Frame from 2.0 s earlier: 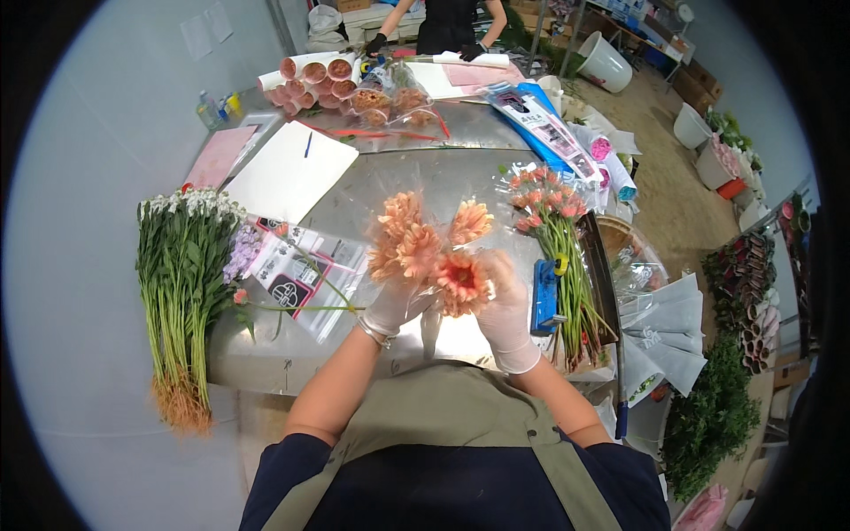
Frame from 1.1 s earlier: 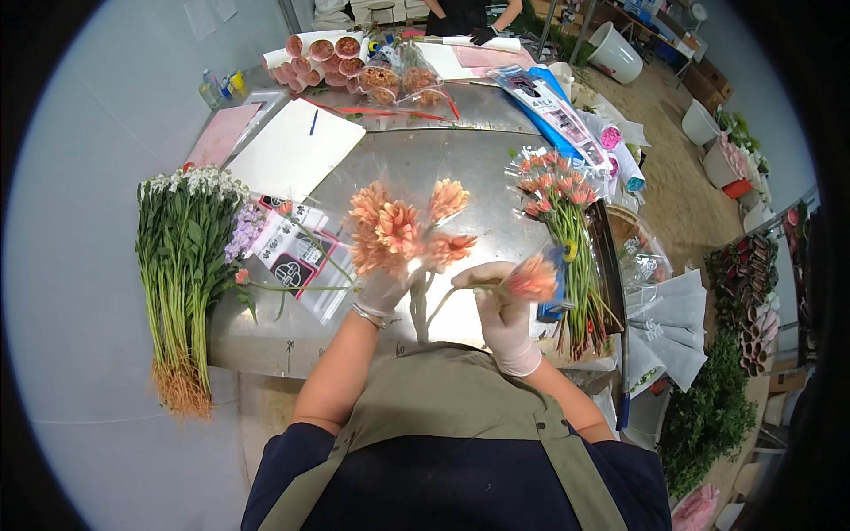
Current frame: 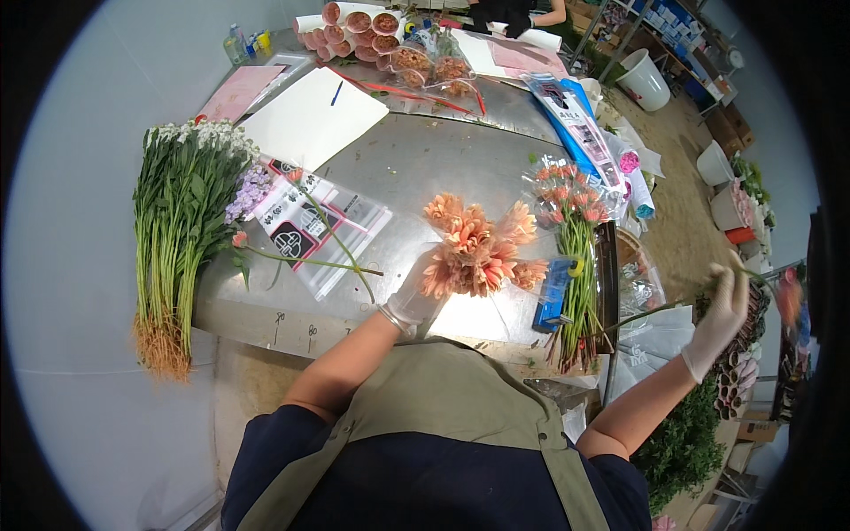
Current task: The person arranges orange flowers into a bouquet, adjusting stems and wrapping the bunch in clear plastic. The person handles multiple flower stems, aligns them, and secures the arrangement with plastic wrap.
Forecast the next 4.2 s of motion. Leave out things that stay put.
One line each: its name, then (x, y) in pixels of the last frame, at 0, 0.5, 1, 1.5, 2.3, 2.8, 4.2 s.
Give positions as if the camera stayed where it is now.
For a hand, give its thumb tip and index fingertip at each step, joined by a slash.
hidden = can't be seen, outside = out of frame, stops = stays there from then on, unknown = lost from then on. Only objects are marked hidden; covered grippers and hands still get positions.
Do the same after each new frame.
small bunch of orange gerberas: (474, 256) (475, 241) (477, 244) (475, 225) (492, 245) (489, 245) (494, 274)
left hand: (442, 236)/(472, 237) (441, 233)/(466, 228) (440, 240)/(464, 230) (470, 264)/(474, 239) (478, 269)/(482, 254) (471, 264)/(476, 251) (469, 289)/(471, 276)
right hand: (730, 269)/(732, 251) (565, 283)/(568, 270) (550, 284)/(548, 280) (457, 271)/(457, 256) (483, 287)/(490, 279) (481, 295)/(491, 276) (463, 309)/(499, 282)

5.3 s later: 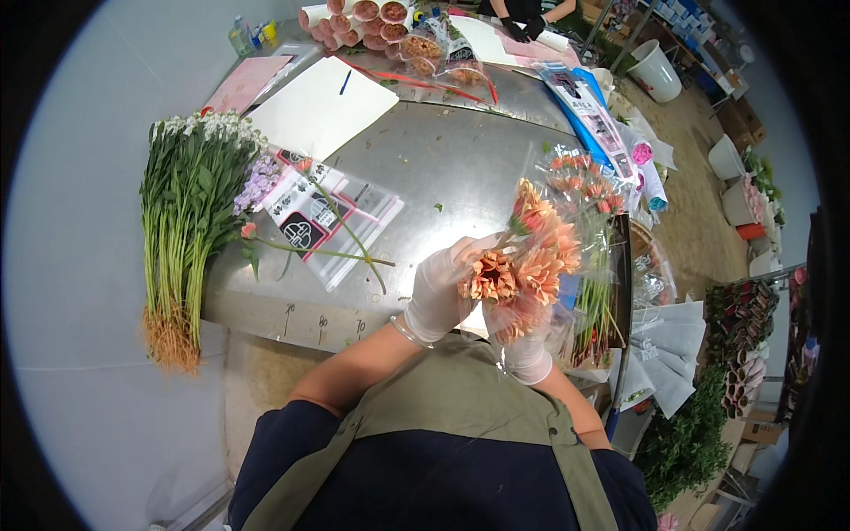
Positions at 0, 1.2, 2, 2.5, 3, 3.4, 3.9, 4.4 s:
small bunch of orange gerberas: (518, 272) (533, 262) (596, 280) (445, 224) (318, 246) (369, 222) (344, 241) (316, 250)
single orange gerbera stem: hidden (540, 303) (718, 261) (763, 265) hidden hidden hidden hidden
left hand: (491, 273)/(490, 244) (527, 261)/(535, 243) (588, 309)/(592, 254) (461, 207)/(455, 205) (273, 213)/(284, 188) (343, 188)/(353, 155) (329, 214)/(333, 211) (300, 228)/(285, 232)
right hand: (544, 269)/(515, 248) (504, 283)/(513, 270) (744, 248)/(739, 246) (800, 248)/(798, 234) (606, 246)/(609, 236) (489, 289)/(481, 257) (481, 340)/(479, 321) (576, 334)/(571, 326)

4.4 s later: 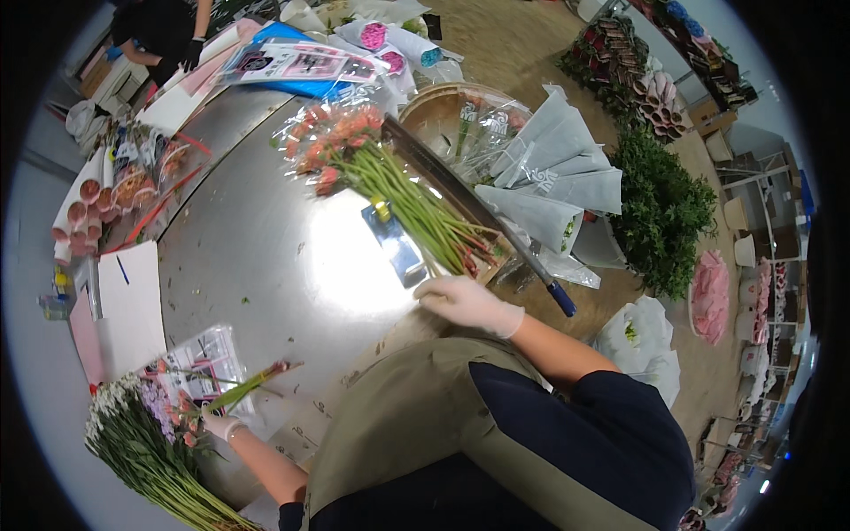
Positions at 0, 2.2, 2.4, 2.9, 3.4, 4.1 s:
large bunch of orange gerberas: hidden (489, 168) (501, 148) (536, 17) (401, 133) (331, 179)
clear plastic bouquet sleeve: hidden (492, 170) (503, 150) outside outside (303, 55)
left hand: (201, 403)/(200, 410) (386, 333)/(344, 352) (373, 330)/(346, 336) (427, 177)/(389, 133) (455, 238)/(416, 185) (371, 294)/(378, 264)
right hand: (427, 303)/(421, 294) (491, 170)/(492, 167) (507, 131)/(505, 129) outside (403, 162)/(377, 113) (299, 193)/(293, 186)

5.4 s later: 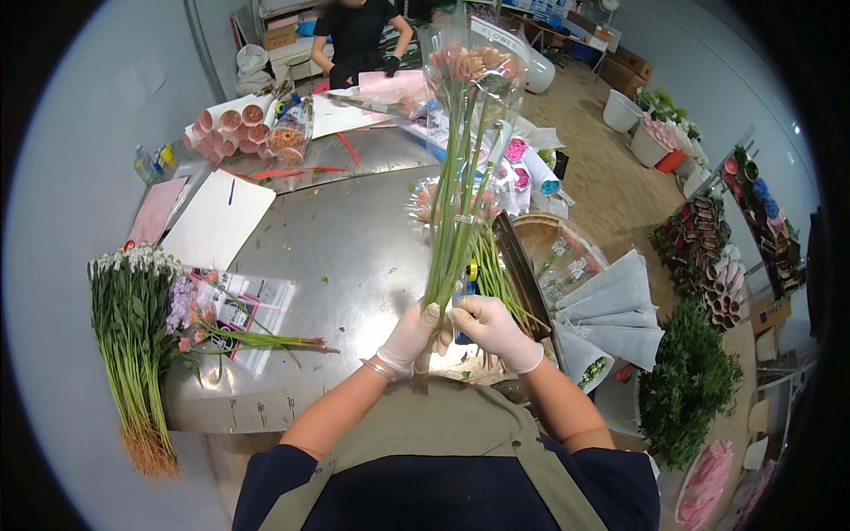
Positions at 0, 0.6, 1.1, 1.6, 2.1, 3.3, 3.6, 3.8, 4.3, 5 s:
large bunch of orange gerberas: (456, 199) (484, 245) (443, 255) (439, 226) (444, 231) (411, 241) (419, 247) (434, 248) (461, 242) (471, 248)
clear plastic bouquet sleeve: (471, 126) (628, 166) (619, 134) (570, 241) hidden hidden hidden hidden hidden hidden
left hand: (438, 303)/(458, 302) (409, 331)/(415, 319) (379, 337)/(368, 292) (375, 332)/(379, 322) (420, 309)/(401, 258) (393, 278)/(390, 270) (409, 283)/(401, 274) (409, 277)/(407, 264) (427, 276)/(448, 262) (417, 293)/(437, 267)
right hand: (453, 313)/(458, 323) (708, 137)/(710, 149) (715, 194)/(707, 190) (572, 264)/(574, 259) (443, 279)/(443, 271) (444, 284)/(450, 273) (428, 287)/(422, 268) (448, 282)/(439, 270) (471, 285)/(460, 266) (492, 279)/(479, 265)

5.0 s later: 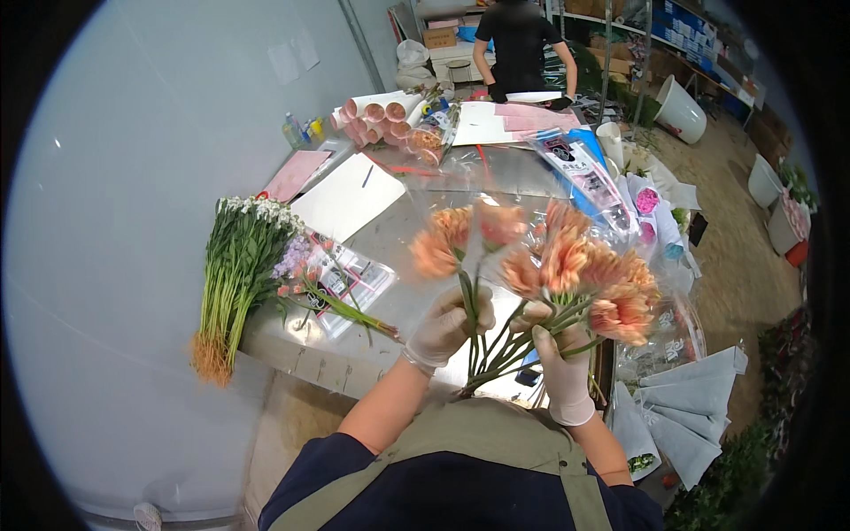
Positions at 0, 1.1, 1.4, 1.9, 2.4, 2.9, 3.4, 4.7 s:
large bunch of orange gerberas: (525, 292) (511, 279) (514, 281) (513, 267) (426, 238) (377, 250) (383, 248) (408, 240)
left hand: (455, 316)/(487, 299) (496, 293)/(508, 279) (494, 296)/(505, 281) (500, 317)/(497, 264) (433, 320)/(452, 244) (384, 320)/(432, 249) (407, 332)/(433, 259) (418, 256)/(430, 244)
right hand: (535, 330)/(528, 312) (541, 301)/(534, 285) (541, 304)/(531, 287) (511, 317)/(533, 269) (421, 317)/(442, 257) (398, 330)/(402, 272) (396, 332)/(392, 283) (466, 282)/(471, 269)

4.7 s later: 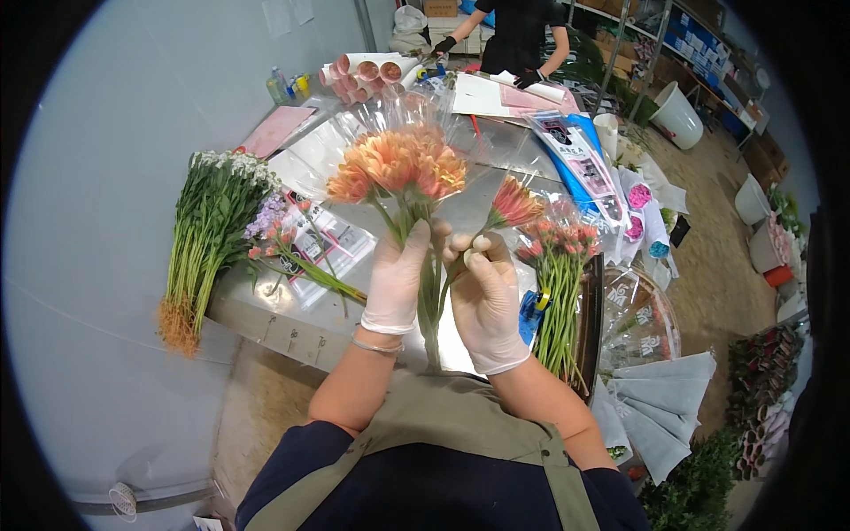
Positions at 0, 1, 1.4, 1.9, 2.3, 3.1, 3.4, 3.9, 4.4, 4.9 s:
large bunch of orange gerberas: (409, 206) (420, 219) (436, 229) (441, 253) (445, 260) (444, 265) (430, 261) (426, 257) (443, 249) (441, 251)
single orange gerbera stem: (481, 239) (476, 243) (483, 259) (690, 285) (617, 259) hidden hidden hidden hidden hidden
left hand: (421, 225)/(433, 213) (433, 236)/(437, 227) (449, 246)/(455, 248) (456, 280)/(471, 270) (451, 290)/(467, 272) (419, 283)/(436, 252) (428, 276)/(438, 256) (445, 280)/(452, 252) (442, 265)/(456, 243) (477, 306)/(470, 263)
right hand: (475, 260)/(482, 245) (479, 252)/(476, 237) (457, 286)/(449, 286) (746, 241)/(727, 220) (615, 253)/(615, 247) (475, 287)/(484, 274) (480, 282)/(491, 263) (463, 280)/(471, 262) (480, 269)/(493, 237) (478, 272)/(488, 261)

